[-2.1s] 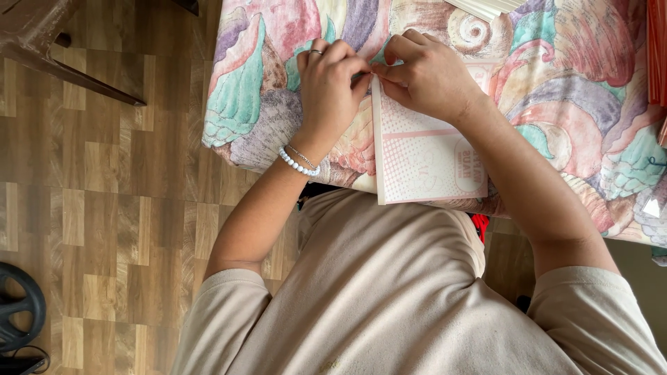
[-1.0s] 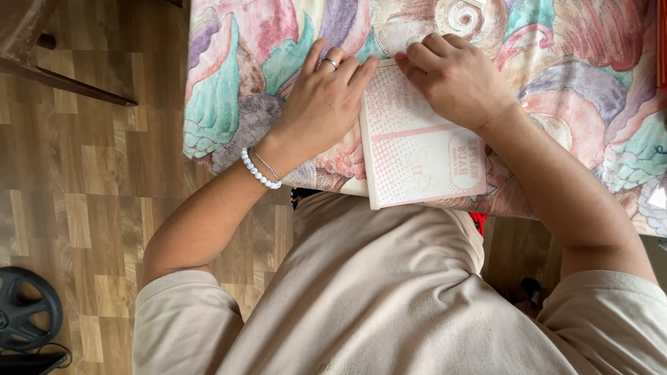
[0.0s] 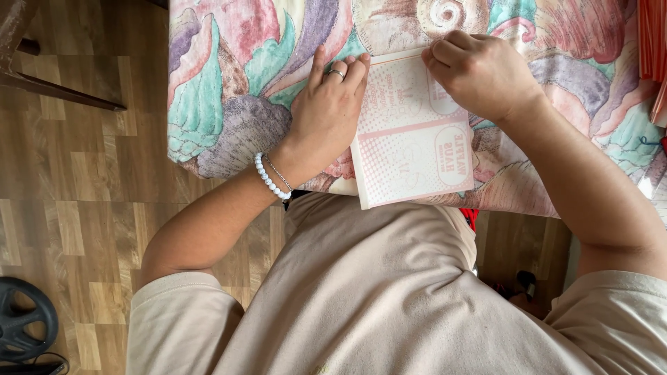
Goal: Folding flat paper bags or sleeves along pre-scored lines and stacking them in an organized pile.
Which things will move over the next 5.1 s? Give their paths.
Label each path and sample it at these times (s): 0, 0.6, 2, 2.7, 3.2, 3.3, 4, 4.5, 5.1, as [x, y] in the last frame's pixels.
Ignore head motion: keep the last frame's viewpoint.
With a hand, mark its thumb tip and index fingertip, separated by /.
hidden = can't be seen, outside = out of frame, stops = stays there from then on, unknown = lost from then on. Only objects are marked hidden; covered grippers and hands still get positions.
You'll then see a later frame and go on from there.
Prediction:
left hand: [354, 86]/[364, 55] [351, 87]/[364, 56] [369, 83]/[392, 55] [380, 82]/[405, 50] [380, 87]/[409, 47] [379, 87]/[409, 47] [382, 86]/[411, 48] [377, 85]/[404, 47] [402, 69]/[397, 60]
right hand: [444, 50]/[440, 61] [436, 58]/[405, 51] [453, 48]/[453, 58] [446, 55]/[422, 46] [473, 54]/[468, 31] [458, 54]/[447, 39] [438, 50]/[452, 57] [515, 49]/[466, 41] [471, 120]/[506, 66]

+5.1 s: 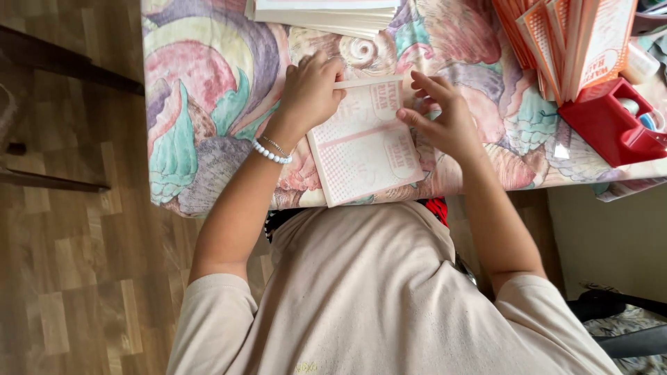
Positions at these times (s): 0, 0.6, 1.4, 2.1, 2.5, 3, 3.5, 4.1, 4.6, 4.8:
orange and white Waffle Haus paper sleeve: [365, 135] [414, 109] [434, 124] [421, 183] [428, 152] [446, 180] [455, 172] [415, 172] [386, 144] [385, 145]
left hand: [341, 91]/[335, 85] [336, 118]/[345, 100] [356, 125]/[356, 114] [385, 125]/[399, 138] [376, 147]/[364, 79] [396, 178]/[406, 169] [405, 170]/[419, 172] [388, 112]/[390, 96] [342, 100]/[343, 78] [336, 92]/[339, 88]
right hand: [400, 114]/[414, 71] [438, 98]/[458, 80] [459, 114]/[488, 90] [468, 148]/[468, 46] [431, 131]/[458, 58] [442, 144]/[454, 67] [437, 139]/[436, 64] [459, 122]/[463, 92] [385, 82]/[383, 81] [381, 83]/[381, 85]

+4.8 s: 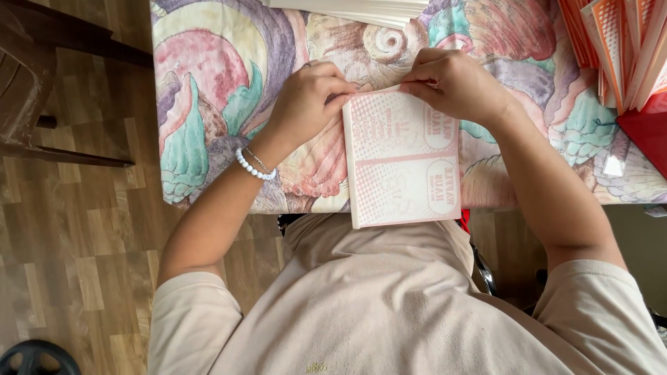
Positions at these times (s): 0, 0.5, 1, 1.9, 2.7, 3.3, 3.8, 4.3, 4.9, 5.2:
left hand: [353, 96]/[356, 91] [344, 93]/[357, 80] [348, 97]/[353, 82] [340, 92]/[338, 103] [345, 103]/[342, 98] [347, 121]/[368, 86] [348, 117]/[362, 88] [352, 121]/[371, 90] [359, 119]/[385, 88] [356, 108]/[382, 90]
right hand: [404, 87]/[405, 88] [396, 92]/[384, 86] [370, 89]/[364, 89] [364, 90]/[376, 96] [371, 94]/[374, 99] [387, 92]/[399, 97] [406, 94]/[403, 103] [389, 96]/[397, 98] [429, 95]/[431, 98] [432, 99]/[413, 90]

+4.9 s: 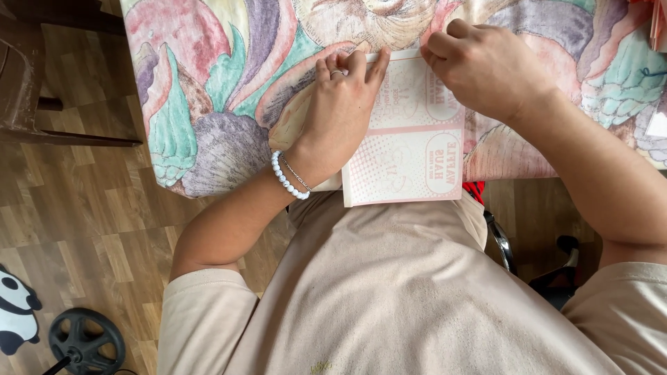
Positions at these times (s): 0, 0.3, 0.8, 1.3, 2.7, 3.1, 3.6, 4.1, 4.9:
orange and white Waffle Haus paper sleeve: [404, 128] [405, 129] [405, 129] [396, 130] [449, 155] [464, 151] [426, 195] [423, 132] [372, 141]
left hand: [356, 87]/[384, 48] [352, 74]/[381, 50] [350, 80]/[380, 51] [343, 67]/[374, 58] [337, 173]/[349, 135] [352, 171]/[366, 154] [350, 137]/[369, 167] [356, 145]/[341, 116] [335, 100]/[348, 61]
right hand: [437, 52]/[440, 56] [440, 57]/[418, 47] [470, 68]/[441, 49] [517, 64]/[526, 24] [502, 136]/[540, 112] [520, 138]/[555, 124] [522, 182]/[539, 27] [434, 114]/[480, 14] [420, 162]/[422, 137]

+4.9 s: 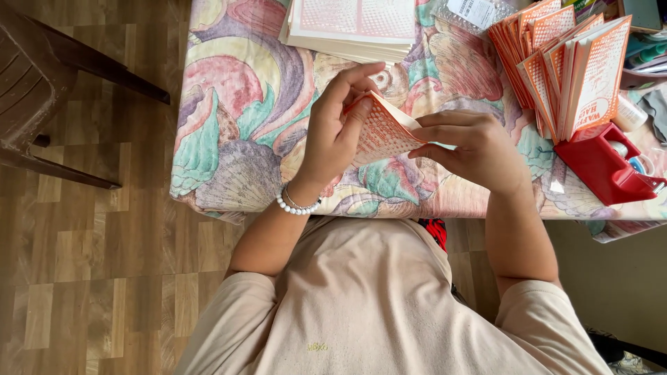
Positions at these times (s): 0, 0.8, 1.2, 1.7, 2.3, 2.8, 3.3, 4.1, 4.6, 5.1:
orange and white Waffle Haus paper sleeve: [384, 131] [395, 162] [396, 159] [407, 160] [388, 142] [393, 140] stops
left hand: [367, 97]/[381, 70] [372, 122]/[357, 82] [368, 135]/[369, 119] [365, 131]/[369, 126] [332, 150]/[331, 145] [349, 158]/[357, 131] [351, 166]/[354, 130] [354, 159]/[349, 134] [353, 164]/[352, 129] [352, 165]/[353, 128]
right hand: [412, 156]/[414, 137] [420, 181]/[416, 122] [423, 137]/[439, 98] [426, 107]/[443, 64] [361, 158]/[358, 157] [371, 167]/[365, 165] [369, 168]/[363, 167] [358, 138]/[354, 123] [355, 135]/[359, 114] [381, 126]/[377, 114]

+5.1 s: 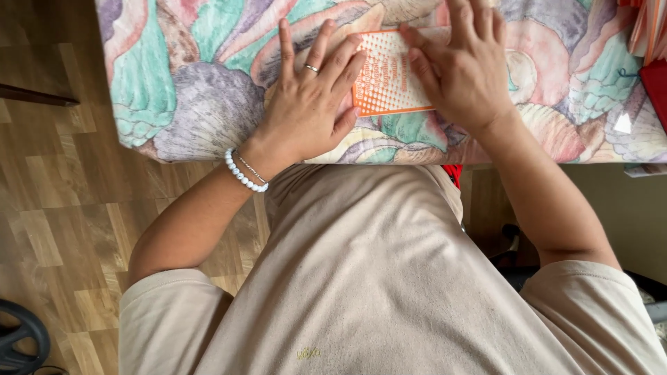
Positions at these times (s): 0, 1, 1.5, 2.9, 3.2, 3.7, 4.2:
orange and white Waffle Haus paper sleeve: [422, 69] [432, 71] [423, 68] [450, 131] outside outside outside
left hand: [361, 110]/[364, 51] [361, 105]/[375, 45] [362, 107]/[376, 46] [406, 123]/[404, 104] [403, 54]/[378, 6] [354, 62]/[340, 31] [285, 37]/[280, 31]
right hand: [408, 51]/[402, 25] [468, 76]/[473, 51] [390, 63]/[387, 25] [464, 100]/[485, 65] outside outside outside

